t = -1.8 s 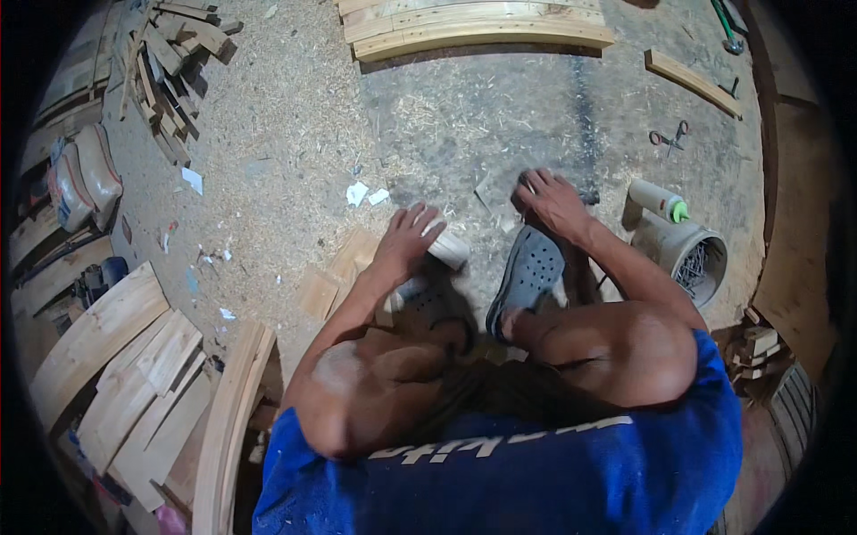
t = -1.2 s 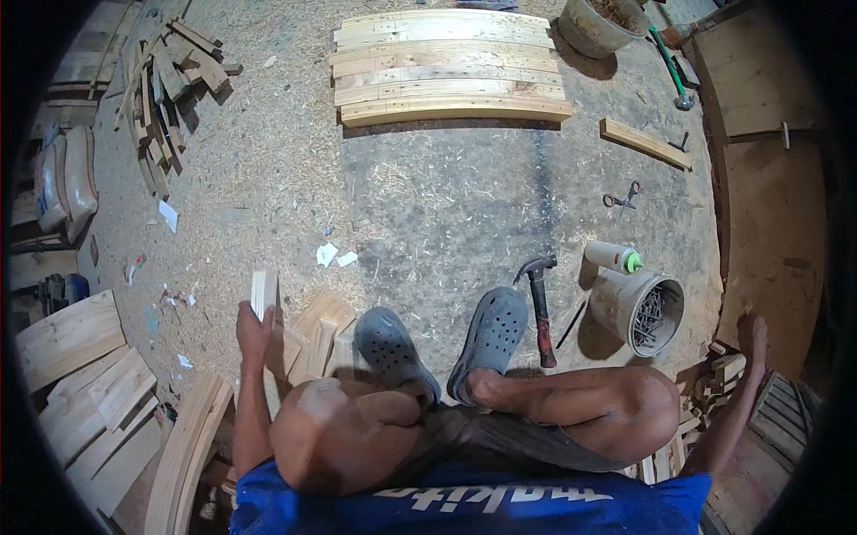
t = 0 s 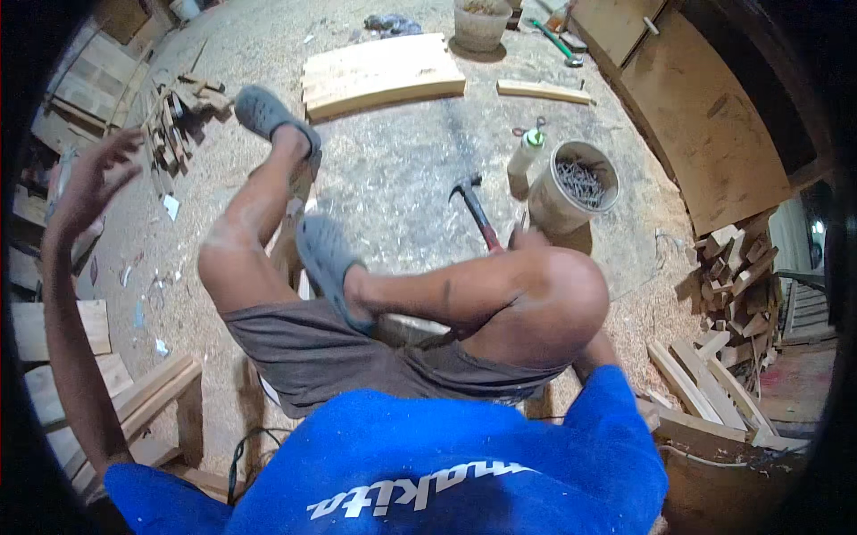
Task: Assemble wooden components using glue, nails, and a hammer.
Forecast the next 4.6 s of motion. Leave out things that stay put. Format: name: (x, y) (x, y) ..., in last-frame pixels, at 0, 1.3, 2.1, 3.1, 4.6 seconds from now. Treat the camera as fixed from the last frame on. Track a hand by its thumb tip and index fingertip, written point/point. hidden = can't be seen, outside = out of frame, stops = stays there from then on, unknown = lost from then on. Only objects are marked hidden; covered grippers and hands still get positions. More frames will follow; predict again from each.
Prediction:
black pencil: hidden hidden (495, 230) (467, 245) (395, 174)
curved wooden plank: (383, 83) (381, 87) (397, 136) (396, 129) (389, 154)
curved wooden plank: (386, 96) (386, 101) (407, 154) (410, 161) (414, 184)
left hand: (130, 173)/(136, 133) (369, 115)/(357, 84) (387, 176)/(390, 142) (377, 140)/(374, 140) (346, 222)/(334, 215)
right hand: (494, 256)/(509, 243) (623, 292)/(622, 278) (504, 233)/(509, 207) (474, 244)/(471, 226) (365, 179)/(372, 183)

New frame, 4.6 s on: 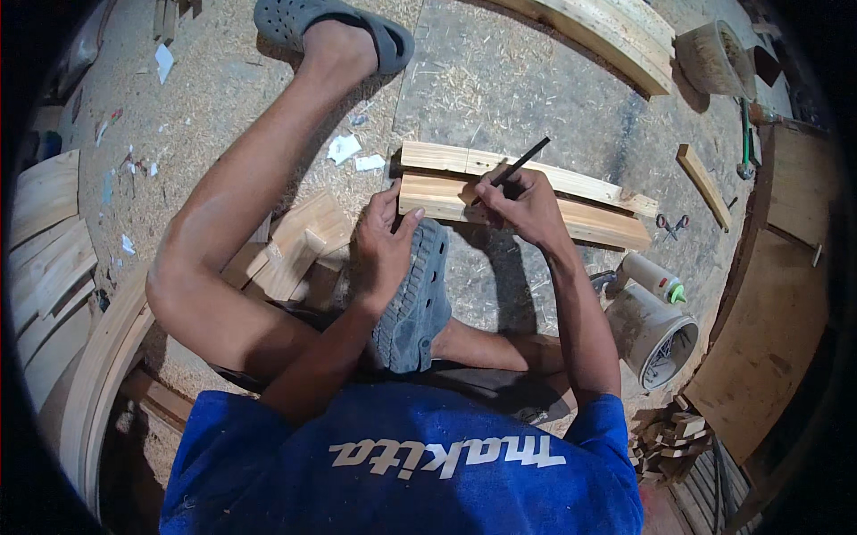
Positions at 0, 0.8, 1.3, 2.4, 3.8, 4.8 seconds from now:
black pencil: (512, 170) (511, 174) (552, 165) (512, 186) hidden hidden
left hand: (415, 212)/(401, 187) (415, 213)/(398, 188) (415, 194)/(388, 152) (452, 144)/(462, 118) (110, 162)/(107, 122) (252, 274)/(225, 236)
right hand: (480, 188)/(483, 194) (475, 192)/(474, 197) (511, 154)/(509, 155) (477, 168)/(484, 157) (629, 384)/(628, 378) (614, 369)/(616, 374)

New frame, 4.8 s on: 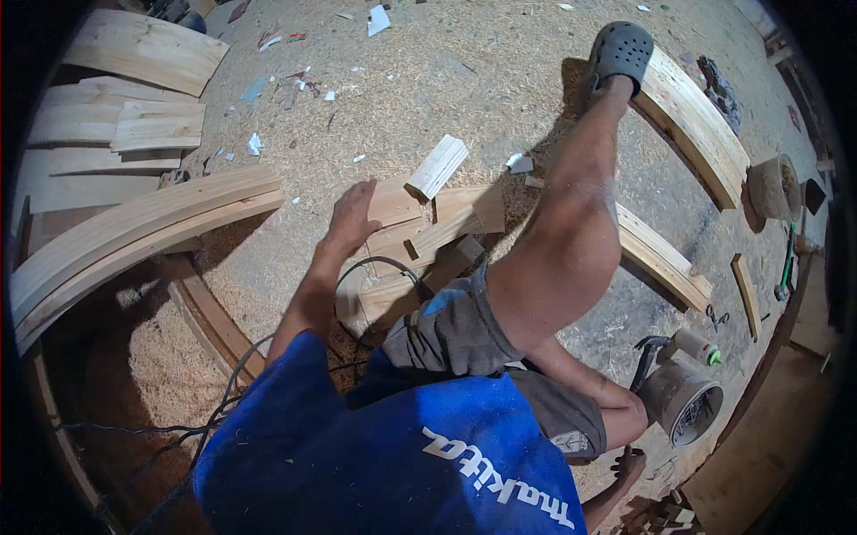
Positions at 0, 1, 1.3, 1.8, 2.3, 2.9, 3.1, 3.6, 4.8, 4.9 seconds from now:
square wooden block: (390, 206) (612, 177) (565, 189) (597, 243) (585, 238) (623, 228) (626, 232) (626, 269) (638, 305) (638, 305)
white glue bottle with green cap: (695, 346) (686, 346) (722, 335) (736, 340) (712, 350) (708, 351) (710, 352) (733, 366) stops
left hand: (381, 227)/(376, 183) (584, 176)/(582, 142) (567, 170)/(618, 203) (588, 221)/(591, 197) (580, 207)/(575, 209) (598, 266)/(594, 206) (598, 248)/(591, 193) (618, 277)/(618, 233) (622, 310)/(628, 276) (620, 309)/(627, 274)
right hand: (633, 443)/(632, 451) (692, 342)/(699, 338) (716, 333)/(710, 325) (756, 366)/(751, 320) (729, 353)/(723, 322) (722, 356)/(717, 324) (725, 356)/(719, 323) (745, 373)/(749, 336) (736, 389)/(742, 346) (737, 376)/(740, 339)

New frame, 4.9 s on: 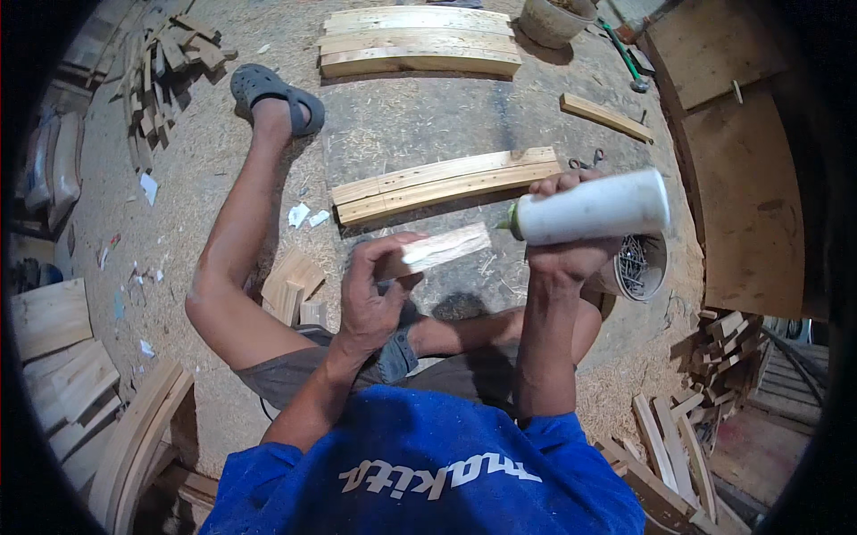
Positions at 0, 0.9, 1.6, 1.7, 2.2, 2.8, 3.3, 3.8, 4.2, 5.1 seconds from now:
square wooden block: (437, 253) (415, 233) (413, 238) (411, 236) (408, 223) (400, 227) (382, 211) (492, 224) (524, 224) (507, 224)
curved wooden plank: (445, 171) (445, 171) (445, 171) (445, 171) (445, 171) (445, 171) (445, 171) (445, 171) (453, 161) (331, 113)
left hand: (414, 275)/(396, 241) (414, 250)/(412, 214) (409, 256)/(401, 222) (405, 254)/(396, 220) (385, 250)/(367, 212) (391, 257)/(370, 217) (369, 238)/(343, 210) (443, 218)/(431, 197) (451, 170)/(428, 151) (264, 90)/(367, 103)
right hand: (623, 208)/(589, 175) (520, 212)/(486, 183) (470, 250)/(431, 213) (464, 249)/(424, 216) (490, 248)/(459, 205) (431, 272)/(408, 216) (430, 276)/(426, 220) (460, 256)/(540, 204) (497, 242)/(565, 216) (481, 247)/(551, 215)

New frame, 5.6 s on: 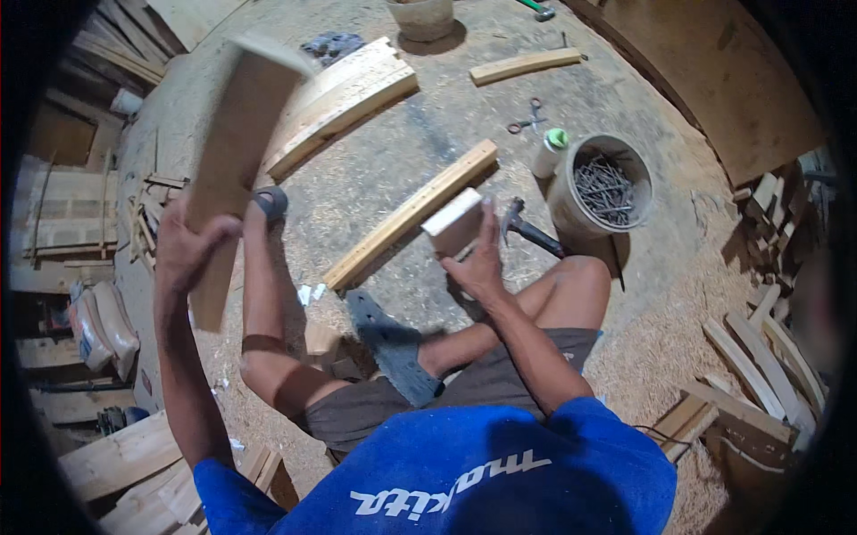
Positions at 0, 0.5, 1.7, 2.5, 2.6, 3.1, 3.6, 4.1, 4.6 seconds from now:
square wooden block: (454, 223) (414, 241) stops
curved wooden plank: (230, 167) (323, 266) (334, 255) (336, 254) (337, 254) (340, 257) (340, 256) (340, 254) (341, 248)
left hand: (234, 222)/(226, 199) (338, 279)/(309, 269) (385, 242)/(350, 227) (383, 240)/(364, 217) stops
right hand: (442, 256)/(491, 198) (403, 262)/(445, 206) (395, 253)/(444, 206) (400, 251)/(442, 203) (401, 248)/(441, 203) (431, 221)/(432, 202) (432, 219)/(429, 206) stops

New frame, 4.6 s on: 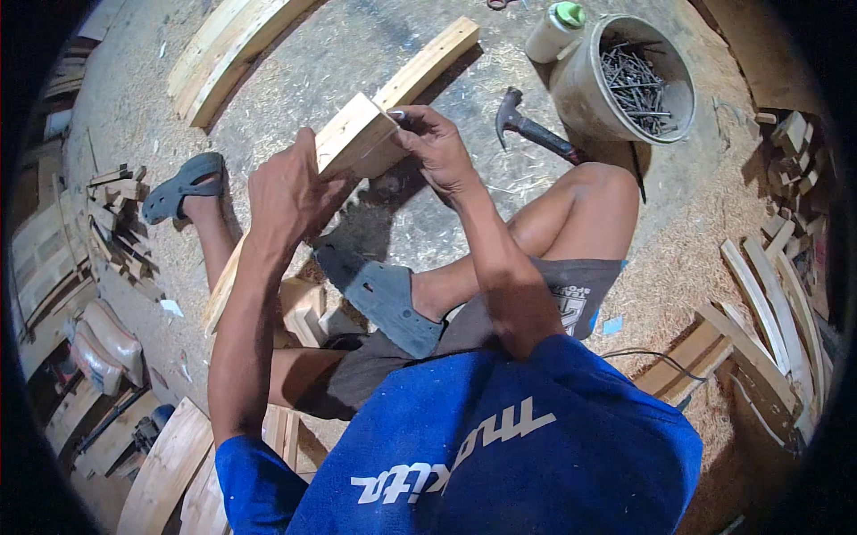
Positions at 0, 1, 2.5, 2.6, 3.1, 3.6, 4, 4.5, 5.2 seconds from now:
curved wooden plank: (285, 198) (301, 216) (293, 238) (293, 238) (303, 222) (301, 222) (298, 227) (294, 233) (293, 237)
metal nail: hidden hidden hidden hidden hidden hidden (499, 75) (366, 146) (358, 154)
left hand: (340, 180)/(307, 153) (351, 186)/(317, 170) (348, 172)/(335, 158) (348, 172)/(335, 159) (360, 183)/(329, 167) (358, 186)/(325, 169) (350, 177)/(332, 160) stops
right hand: (394, 133)/(391, 115) (443, 130)/(440, 105) (385, 137)/(385, 128) (384, 133)/(383, 125) (641, 54)/(628, 31) (638, 82)/(629, 73) (507, 69)/(500, 34) (389, 133)/(372, 118) (382, 140)/(361, 131)

